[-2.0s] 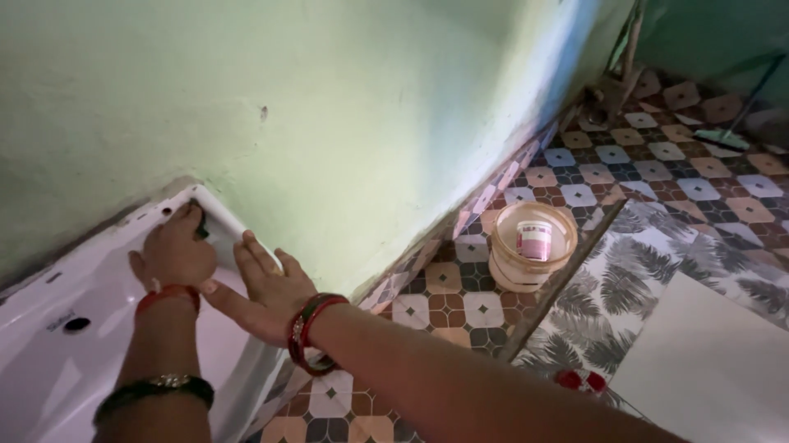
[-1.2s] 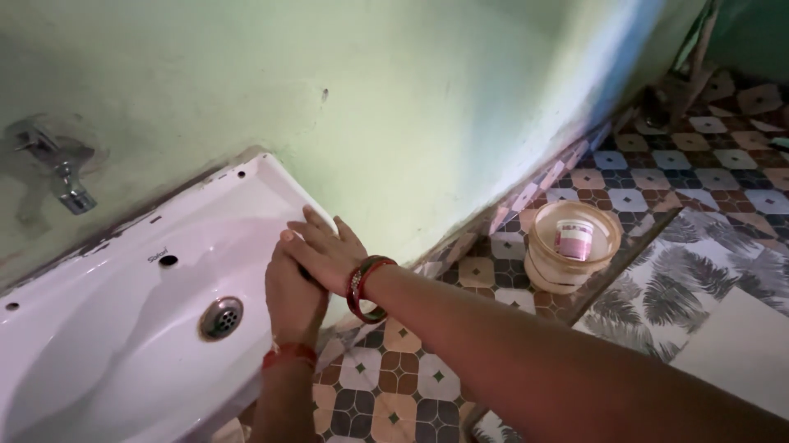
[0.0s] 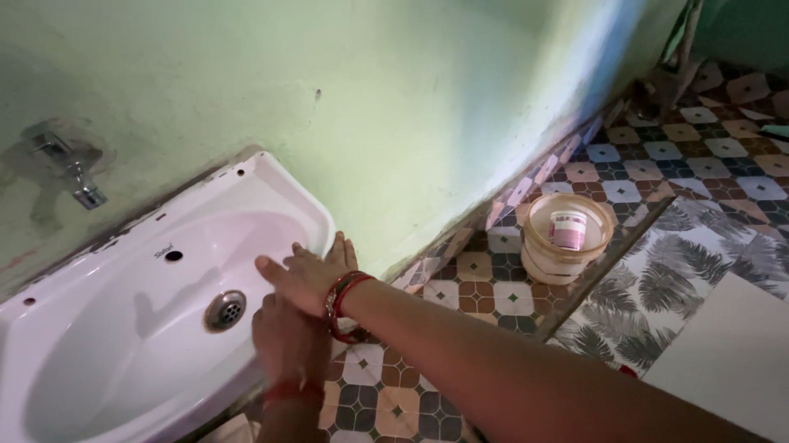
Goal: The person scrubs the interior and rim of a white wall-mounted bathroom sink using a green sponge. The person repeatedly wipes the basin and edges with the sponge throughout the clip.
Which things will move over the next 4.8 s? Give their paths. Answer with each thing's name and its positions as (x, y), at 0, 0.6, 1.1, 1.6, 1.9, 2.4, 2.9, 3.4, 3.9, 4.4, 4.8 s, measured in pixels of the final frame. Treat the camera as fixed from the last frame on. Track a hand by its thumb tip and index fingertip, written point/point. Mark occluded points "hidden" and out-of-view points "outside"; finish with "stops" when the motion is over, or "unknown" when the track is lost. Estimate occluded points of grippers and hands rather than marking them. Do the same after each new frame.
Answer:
green scouring sponge: hidden (249, 344) (139, 409) (203, 367) (134, 425) (153, 392) (105, 426) outside outside (28, 410) (15, 369)
left hand: (310, 306)/(303, 300) (252, 366)/(236, 336) (142, 422)/(127, 404) (215, 367)/(175, 357) (159, 403)/outside (169, 396)/(132, 392) (114, 438)/(92, 418) outside/(26, 438) outside (45, 399)/(45, 416) (32, 354)/(35, 372)
right hand: (258, 265)/(286, 263) (247, 305)/(292, 286) (233, 336)/(266, 303) (212, 351)/(254, 327) (209, 364)/(247, 335) (209, 373)/(237, 347) (191, 388)/(221, 361) (138, 440)/(153, 397) outside/(154, 405) outside/(142, 417) outside/(128, 420)

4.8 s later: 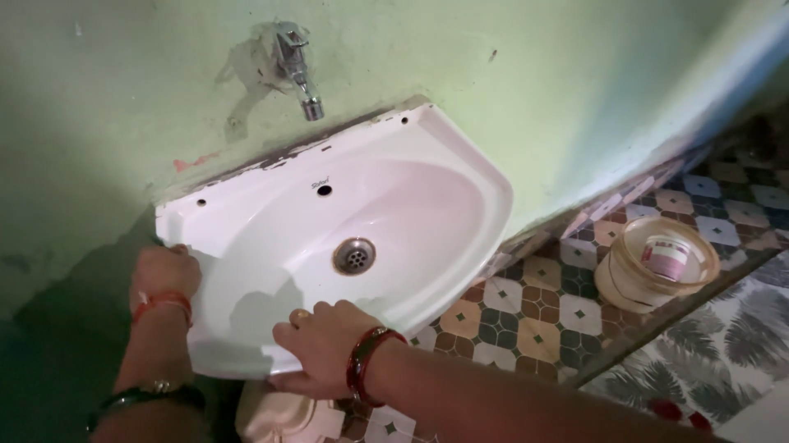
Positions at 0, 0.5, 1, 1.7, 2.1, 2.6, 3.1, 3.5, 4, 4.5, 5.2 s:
green scouring sponge: (164, 258) (157, 206) (191, 266) hidden hidden hidden (248, 350) (204, 327) (161, 303) (171, 227) (208, 309)
left hand: (184, 249)/(179, 266) (177, 220)/(149, 210) (205, 289)/(177, 254) (371, 343)/(347, 310) (463, 325)/(443, 289) (372, 359)/(326, 326) (281, 369)/(214, 351) (179, 307)/(178, 320) (180, 307)/(176, 322) (184, 244)/(159, 229) (194, 315)/(192, 308)
right hand: (270, 385)/(297, 344) (281, 380)/(289, 340) (261, 385)/(292, 342) (336, 271)/(332, 271) (407, 244)/(397, 241) (344, 328)/(347, 310) (247, 373)/(264, 335) (244, 381)/(252, 342) (249, 388)/(247, 341) (248, 385)/(244, 336) (252, 391)/(241, 338)

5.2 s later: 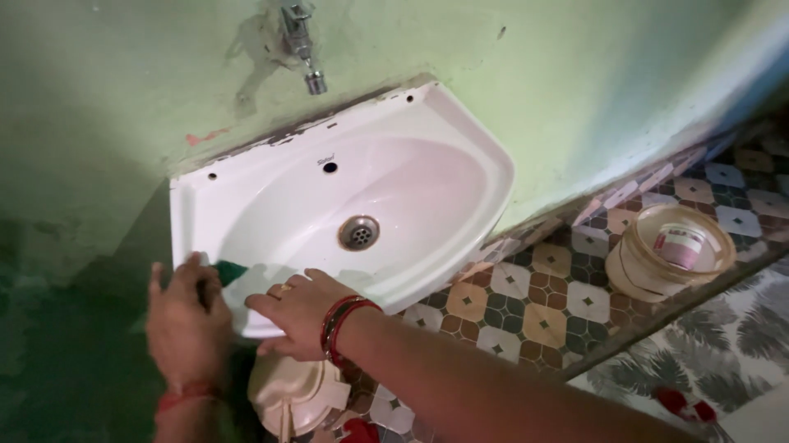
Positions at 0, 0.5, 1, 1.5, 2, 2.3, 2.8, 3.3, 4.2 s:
green scouring sponge: (224, 273) (209, 238) (206, 190) (202, 257) (280, 320) (353, 322) (356, 333) (431, 300) hidden
left hand: (211, 278)/(210, 272) (199, 263)/(199, 248) (209, 219)/(206, 202) (203, 289)/(201, 284) (264, 334)/(268, 322) (335, 318)/(333, 313) (350, 323)/(347, 309) (426, 298)/(428, 260) (470, 261)/(459, 251)
right hand: (265, 350)/(255, 303) (267, 357)/(252, 308) (279, 351)/(259, 311) (272, 359)/(278, 316) (330, 347)/(346, 309) (360, 343)/(367, 301) (377, 330)/(352, 288) (428, 253)/(409, 216) (469, 235)/(466, 200)

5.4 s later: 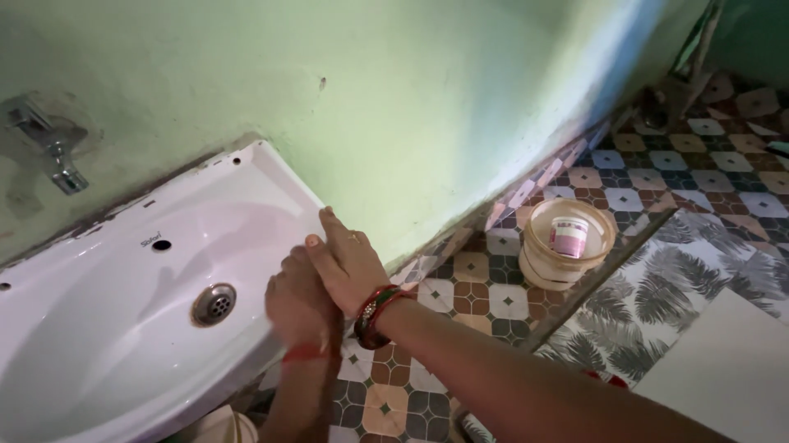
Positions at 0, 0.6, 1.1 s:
left hand: (321, 264)/(311, 267) (290, 307)/(277, 292) (178, 435)/(160, 392)
right hand: (312, 242)/(329, 213) (278, 286)/(301, 244) (261, 328)/(272, 273)

